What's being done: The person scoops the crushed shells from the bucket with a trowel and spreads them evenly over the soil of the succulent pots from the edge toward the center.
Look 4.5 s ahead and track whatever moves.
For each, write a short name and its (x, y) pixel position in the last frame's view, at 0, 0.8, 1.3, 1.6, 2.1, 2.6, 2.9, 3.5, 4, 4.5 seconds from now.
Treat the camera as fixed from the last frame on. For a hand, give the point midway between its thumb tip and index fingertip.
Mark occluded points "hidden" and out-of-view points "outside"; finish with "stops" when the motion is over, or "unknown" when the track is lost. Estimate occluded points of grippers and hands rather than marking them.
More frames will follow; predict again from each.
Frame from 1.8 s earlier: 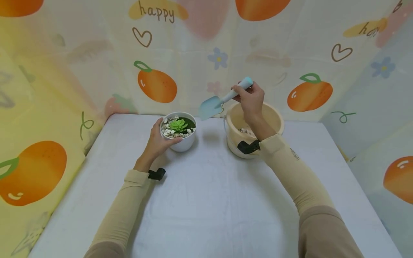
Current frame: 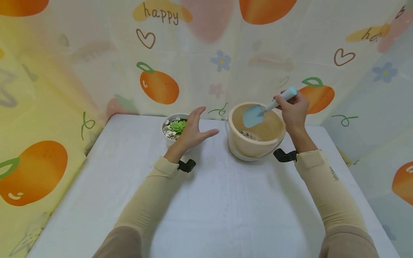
light blue trowel: (268, 108) (264, 119) (262, 123) (253, 122) (247, 123) (249, 124) (251, 124) (255, 122) (259, 119) (262, 116)
left hand: (208, 118) (225, 124) (229, 126) (231, 125) stops
right hand: (273, 95) (263, 107) (255, 112) (249, 112) (242, 115) (245, 116) (246, 114) (257, 109) (264, 104) (273, 102)

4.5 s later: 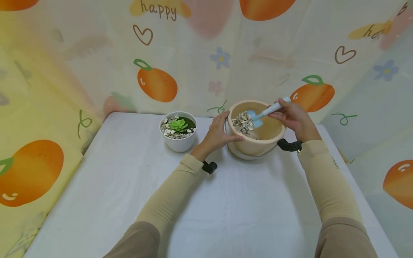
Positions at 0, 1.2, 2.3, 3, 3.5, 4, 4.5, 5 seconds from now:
light blue trowel: (261, 115) (270, 110) (267, 110) (259, 108) (252, 107) (242, 109) (231, 109) (217, 108)
scoop of crushed shells: (243, 123) (249, 115) (245, 114) (238, 112) (230, 111) (219, 113) (208, 112) (195, 111)
right hand: (273, 100) (284, 98) (282, 97) (276, 95) (269, 95) (258, 95) (246, 96) (234, 96)

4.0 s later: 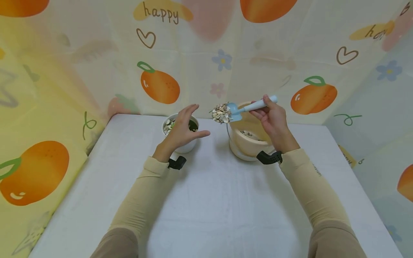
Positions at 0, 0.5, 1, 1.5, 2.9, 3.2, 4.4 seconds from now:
light blue trowel: (243, 110) (232, 110) (219, 109) (212, 110) (198, 117) stops
scoop of crushed shells: (221, 114) (210, 113) (196, 112) (189, 113) (178, 120) stops
left hand: (201, 119) (194, 121) (183, 122) (173, 121) (171, 127) stops
right hand: (259, 96) (248, 97) (235, 97) (226, 97) (212, 105) stops

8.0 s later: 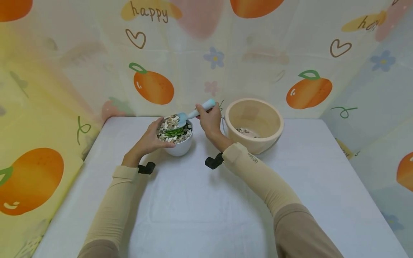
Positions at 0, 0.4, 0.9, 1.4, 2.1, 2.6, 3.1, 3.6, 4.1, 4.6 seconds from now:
light blue trowel: (189, 116) (190, 116) (190, 115) (188, 116) (188, 117) (185, 117) (185, 117) (183, 115) stops
right hand: (196, 105) (198, 105) (197, 104) (193, 104) (191, 108) (184, 112) (183, 111) (180, 108) stops

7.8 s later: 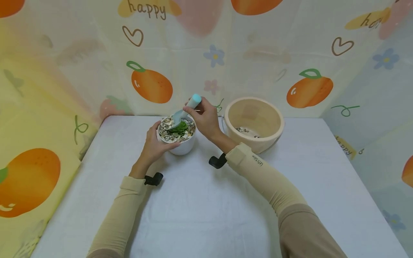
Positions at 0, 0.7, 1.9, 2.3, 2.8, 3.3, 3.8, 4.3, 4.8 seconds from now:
light blue trowel: (184, 113) (183, 113) (182, 113) (183, 113) (182, 115) (186, 113) (195, 108) (201, 107) (208, 106)
right hand: (182, 105) (180, 107) (179, 107) (179, 107) (178, 108) (181, 104) (194, 97) (201, 95) (209, 94)

